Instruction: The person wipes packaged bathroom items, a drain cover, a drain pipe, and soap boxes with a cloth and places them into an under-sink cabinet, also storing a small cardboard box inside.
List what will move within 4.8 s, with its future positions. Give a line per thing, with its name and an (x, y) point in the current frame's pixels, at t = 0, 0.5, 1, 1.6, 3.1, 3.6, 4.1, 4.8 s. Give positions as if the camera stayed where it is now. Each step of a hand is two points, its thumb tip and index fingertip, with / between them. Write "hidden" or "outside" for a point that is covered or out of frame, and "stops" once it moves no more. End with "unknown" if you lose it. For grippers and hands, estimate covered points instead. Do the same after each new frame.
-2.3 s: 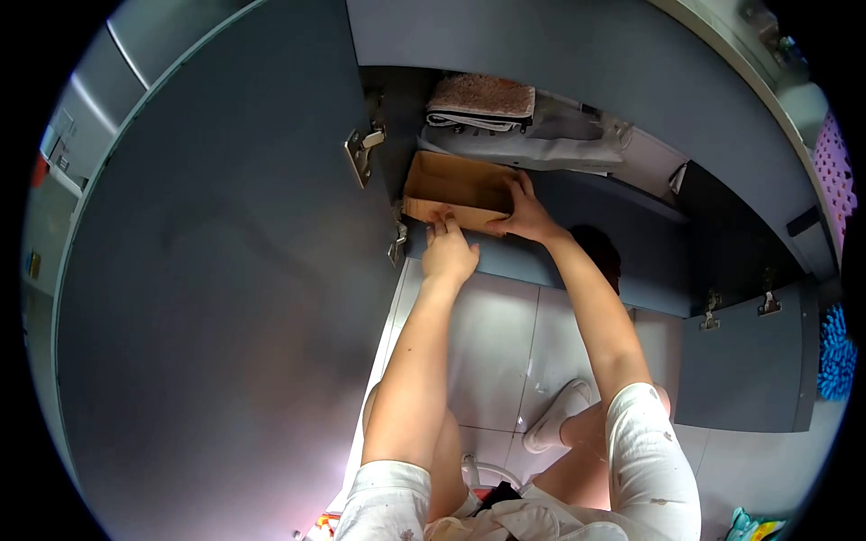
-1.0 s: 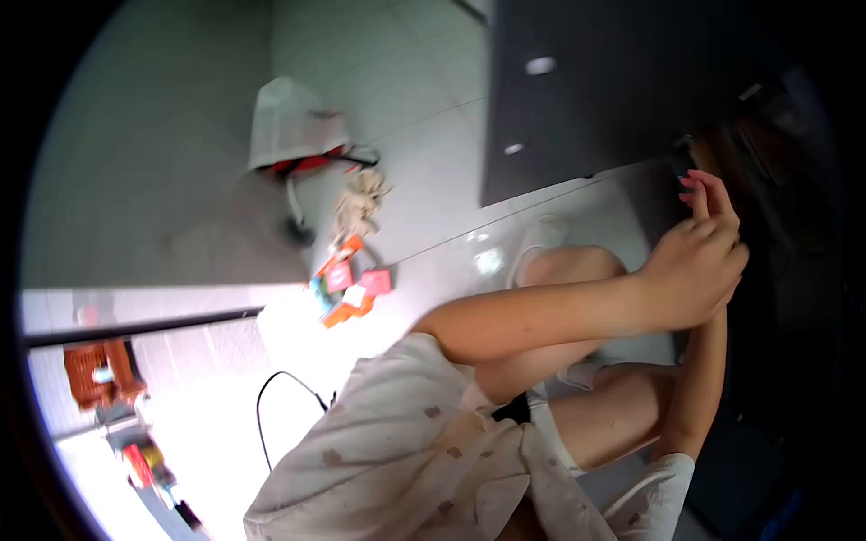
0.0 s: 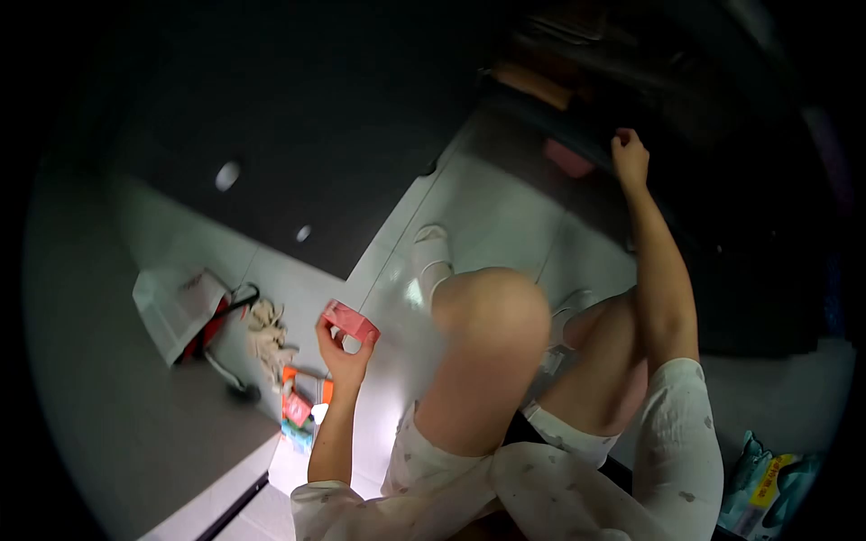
pink soap box: (350, 322) (677, 115) (667, 136) (659, 152) (658, 169) (609, 126) (627, 132) (619, 138)
dark brown cloth: hidden (627, 150) (612, 108) (671, 141) (643, 154) (642, 168) (653, 140) (659, 156)
left hand: (371, 334)/(329, 308) (606, 49)/(657, 86) (642, 111)/(643, 98) (647, 173)/(645, 143) (664, 192)/(666, 141) (597, 110)/(589, 110) (613, 126)/(608, 126) (607, 131)/(599, 130)
right hand: (613, 136)/(617, 131) (618, 170)/(624, 153) (599, 136)/(611, 99) (691, 131)/(663, 120) (637, 139)/(609, 141) (651, 134)/(619, 134) (622, 137)/(647, 133) (675, 143)/(648, 139)

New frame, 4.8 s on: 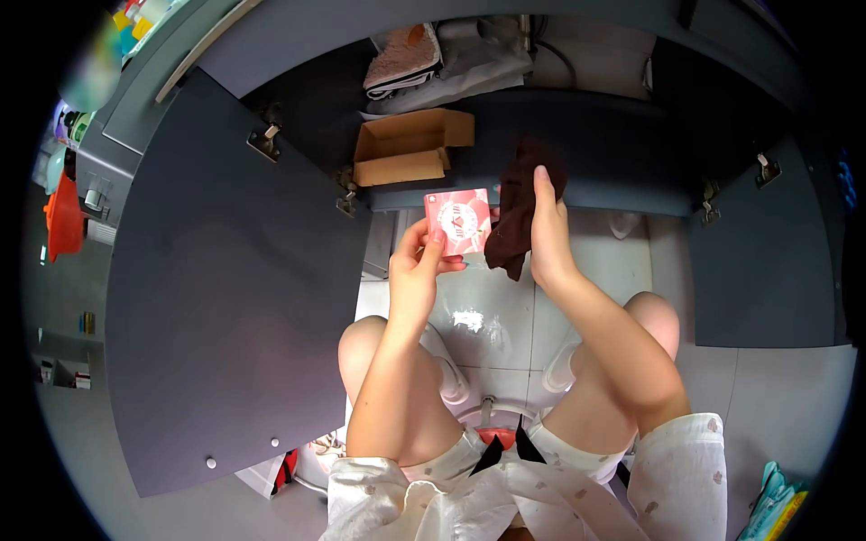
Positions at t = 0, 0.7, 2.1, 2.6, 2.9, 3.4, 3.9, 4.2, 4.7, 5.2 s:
pink soap box: (459, 222) (483, 250) (377, 141) (367, 141) stops
pink soap box: hidden hidden hidden hidden hidden (364, 501) (359, 491) (332, 516) (364, 427) (498, 268)
dark brown cloth: (521, 206) (512, 203) (491, 205) (463, 216) (349, 377) (336, 481) (344, 471) (306, 495) (369, 425) (549, 272)
left hand: (437, 231)/(442, 219) (465, 257)/(457, 238) (380, 141)/(359, 130) (379, 183)/(378, 184) (360, 416)/(359, 416) (369, 495)/(358, 508) (375, 487)/(347, 490) (348, 530)/(299, 507) (304, 416)/(321, 335) (484, 292)/(473, 255)
right hand: (537, 167)/(509, 179) (504, 171)/(499, 180) (481, 192)/(478, 199) (463, 187)/(453, 189) (353, 391)/(340, 365) (333, 486)/(335, 473) (343, 476)/(341, 464) (335, 496)/(293, 494) (341, 413)/(307, 360) (596, 212)/(545, 220)

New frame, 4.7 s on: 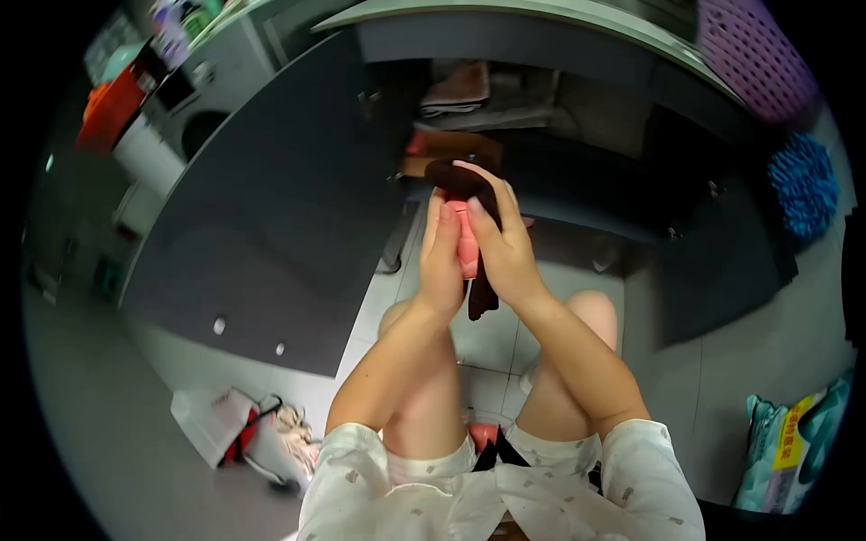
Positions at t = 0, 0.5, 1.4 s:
pink soap box: (464, 239) (533, 206) (509, 184)
dark brown cloth: (479, 223) (568, 201) (531, 201)
left hand: (437, 205)/(460, 169) (523, 219)/(519, 195) (495, 173)/(480, 149)
right hand: (470, 202)/(459, 168) (594, 169)/(566, 175) (542, 178)/(522, 174)

